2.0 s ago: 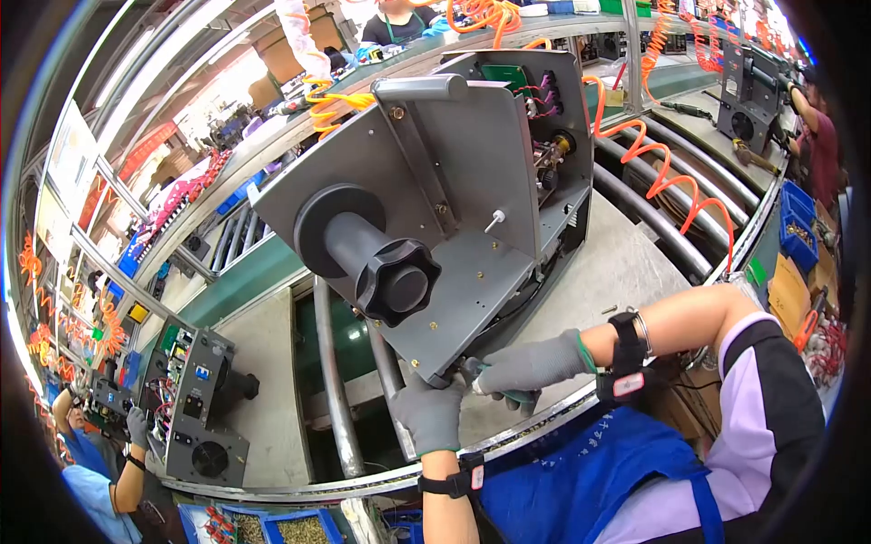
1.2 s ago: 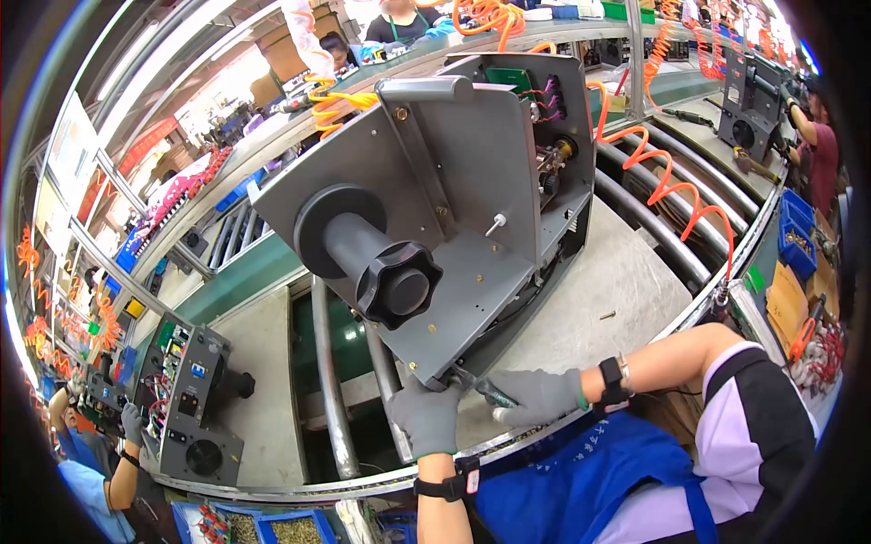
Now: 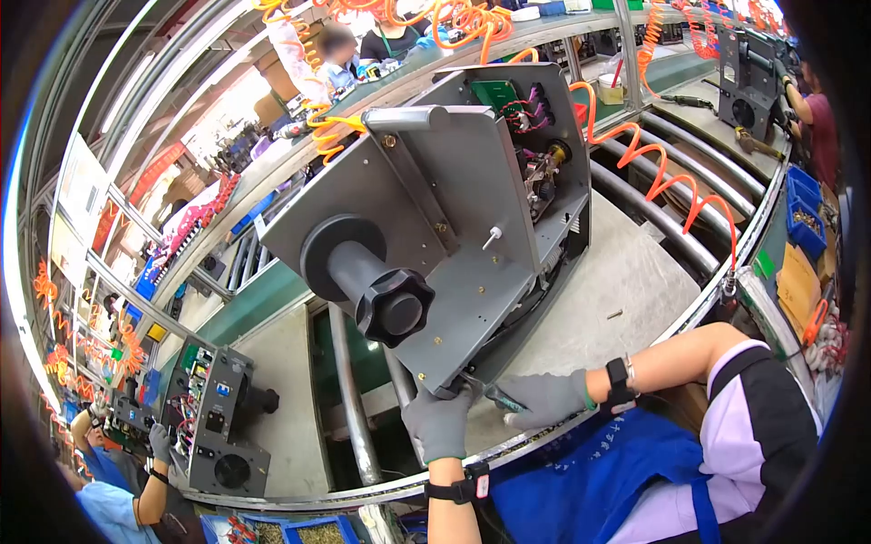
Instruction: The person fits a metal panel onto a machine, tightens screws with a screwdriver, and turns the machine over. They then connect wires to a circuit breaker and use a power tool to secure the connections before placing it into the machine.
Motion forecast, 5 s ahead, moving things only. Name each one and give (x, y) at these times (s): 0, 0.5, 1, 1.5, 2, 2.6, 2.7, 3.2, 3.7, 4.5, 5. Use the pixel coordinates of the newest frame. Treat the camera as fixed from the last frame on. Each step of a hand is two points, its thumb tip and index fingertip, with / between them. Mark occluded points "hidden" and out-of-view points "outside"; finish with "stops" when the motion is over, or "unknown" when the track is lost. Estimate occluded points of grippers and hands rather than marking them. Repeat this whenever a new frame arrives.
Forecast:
gray metal welding machine chassis: (435, 238) (437, 237) (435, 237) (436, 226) (422, 229) (415, 244) (412, 248) (410, 252) (412, 231) (463, 242) (467, 273)
green-handled cutting pliers: (495, 393) (493, 395) (490, 396) (482, 399) (791, 270) (799, 297) stops
left hand: (461, 387)/(440, 382) (464, 386)/(438, 381) (465, 390)/(439, 384) (456, 382)/(435, 376) (455, 392)/(432, 390) (435, 406)/(405, 401) (436, 406)/(408, 402) unknown
right hand: (506, 420)/(507, 403) (497, 422)/(500, 400) (499, 423)/(502, 406) (494, 428)/(482, 404) (791, 292)/(800, 284) (658, 277)/(659, 245) (615, 275)/(611, 255) (544, 194)/(554, 173) (515, 208)/(551, 156) (590, 378)/(593, 317) (636, 303)/(625, 288)

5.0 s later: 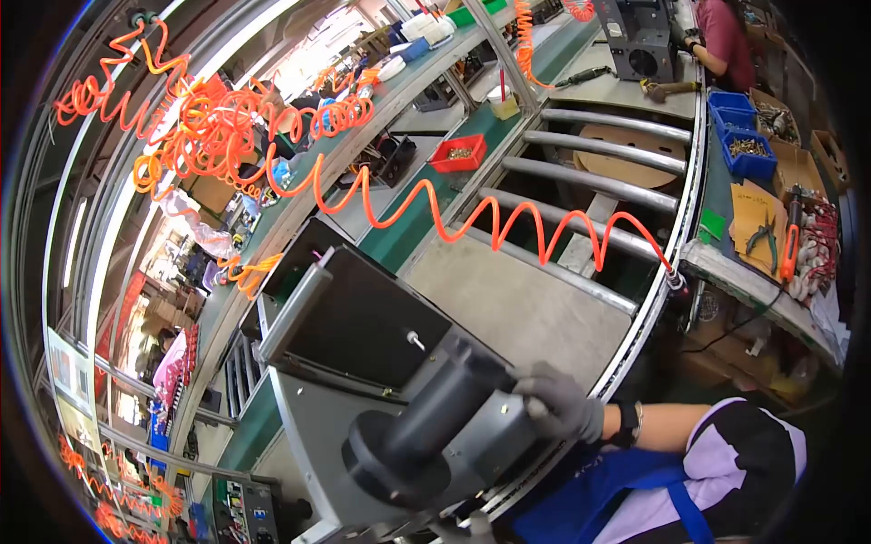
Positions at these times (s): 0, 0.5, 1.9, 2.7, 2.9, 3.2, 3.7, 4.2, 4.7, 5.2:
gray metal welding machine chassis: (388, 394) (424, 323) (431, 327) (391, 384) (386, 396) (367, 421) (407, 400) stops
left hand: (476, 509)/(445, 503) (440, 428)/(421, 404) (380, 458)/(357, 446) (374, 506)/(342, 504) (369, 508)/(342, 507) (365, 531)/(345, 530) unknown
right hand: (529, 402)/(515, 389) (544, 276)/(540, 265) (551, 321)/(527, 260) (512, 363)/(501, 298) (513, 394)/(511, 324) (526, 429)/(513, 369) (600, 394)/(578, 388) (554, 467)/(545, 457) outside/(527, 537) outside

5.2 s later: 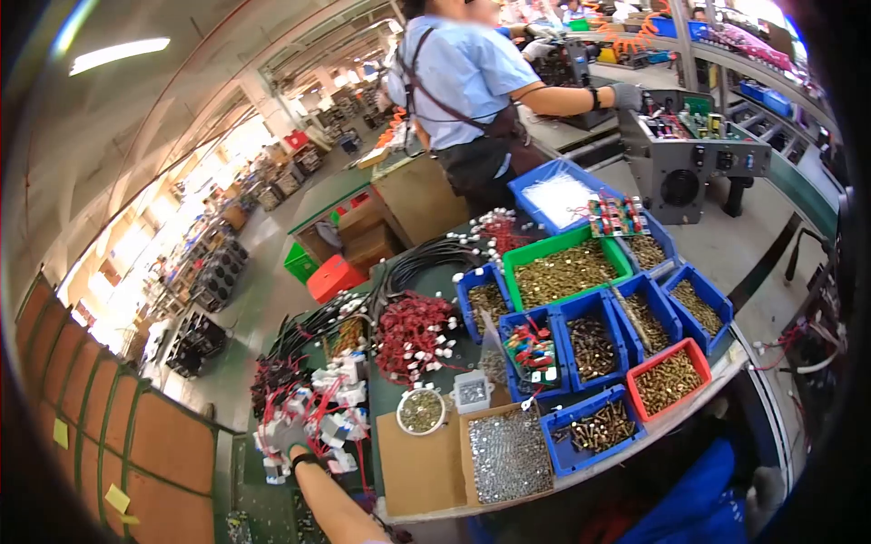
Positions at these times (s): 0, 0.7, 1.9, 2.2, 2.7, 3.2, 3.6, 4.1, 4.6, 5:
left hand: (296, 419)/(282, 424) (217, 347)/(226, 299) unknown

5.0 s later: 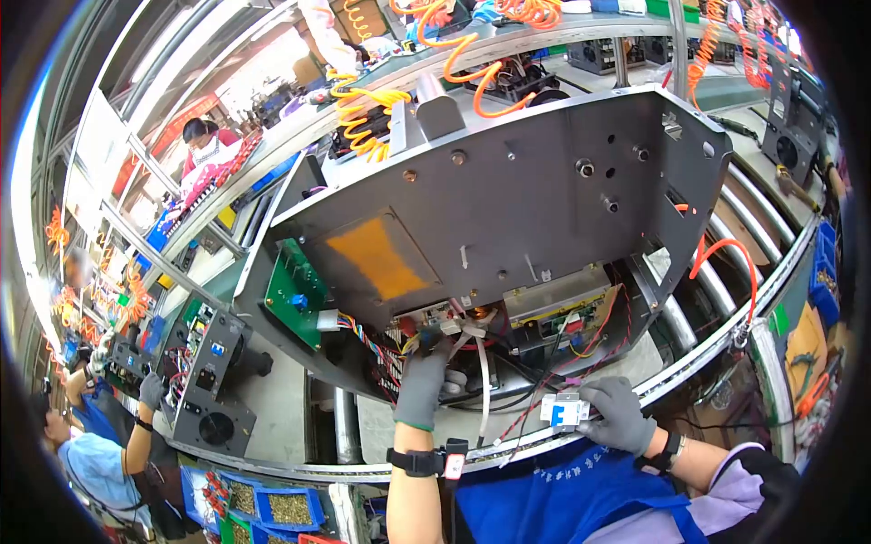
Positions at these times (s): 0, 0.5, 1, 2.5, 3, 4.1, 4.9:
white and blue circuit breaker with red leads: (565, 411) (562, 411) (565, 401) (699, 350) (570, 415) (571, 407) (571, 407)
pair of red wires: hidden (416, 344) (451, 401) (455, 429) (456, 437) (515, 388) (497, 420)
left hand: (447, 342)/(452, 344) (450, 349)/(450, 335) (427, 411)/(447, 404) (416, 516)/(428, 499) (434, 524)/(452, 512) (486, 528)/(487, 509) (498, 444)/(505, 430)
right hand: (576, 429)/(582, 395) (571, 429)/(577, 392) (570, 424)/(582, 386) (728, 355)/(687, 331) (587, 431)/(578, 397) (545, 440)/(525, 439) (539, 491)/(524, 500)

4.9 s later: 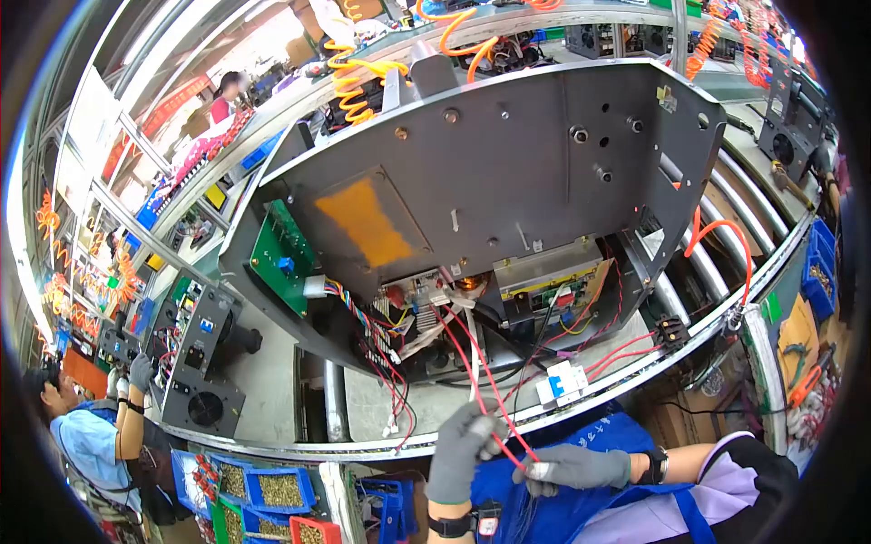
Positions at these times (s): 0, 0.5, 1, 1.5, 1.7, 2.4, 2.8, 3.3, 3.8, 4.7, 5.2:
pair of red wires: (487, 394) (488, 383) (487, 385) (465, 399) (476, 396) (456, 400) (451, 401) (449, 405) (446, 400) (446, 400) (439, 405)
left hand: (488, 419)/(496, 405) (489, 432)/(497, 423) (507, 424)/(520, 409) (488, 430)/(490, 420) (495, 430)/(483, 419) (534, 442)/(538, 430) (528, 437)/(527, 428) (537, 433)/(535, 427) (537, 436)/(534, 435) (529, 420)/(536, 416) (540, 433)/(540, 417)
right hand: (530, 469)/(514, 479) (540, 458)/(531, 470) (532, 471)/(522, 464) (560, 469)/(553, 458) (575, 461)/(568, 453) (606, 411)/(599, 411) (563, 421)/(554, 407) (562, 421)/(545, 405) (581, 419)/(574, 401) (555, 411)/(535, 398) (560, 421)/(557, 412)

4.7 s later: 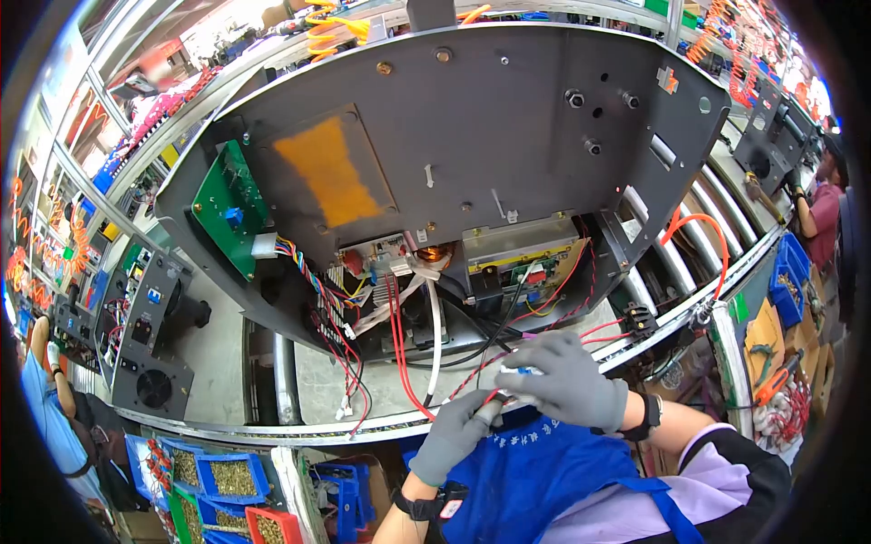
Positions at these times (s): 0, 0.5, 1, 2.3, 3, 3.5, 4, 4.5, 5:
pneumatic screwdriver with orange coiled hose: (683, 344) (683, 344) hidden hidden hidden (691, 336) (710, 319) (628, 309) (600, 329)
left hand: (496, 405)/(502, 401) (508, 418)/(508, 402) (485, 394)/(487, 385) (499, 390)/(503, 380) (520, 397)/(503, 365) (521, 398)/(500, 371) (518, 397)/(499, 367) (521, 394)/(502, 366) (524, 393)/(507, 365)
right hand: (526, 395)/(505, 381) (531, 407)/(527, 397) (541, 392)/(520, 355) (537, 393)/(528, 349) (527, 398)/(518, 351) (685, 344)/(705, 328) (705, 335)/(702, 316) (613, 320)/(608, 266) (529, 362)/(543, 321)

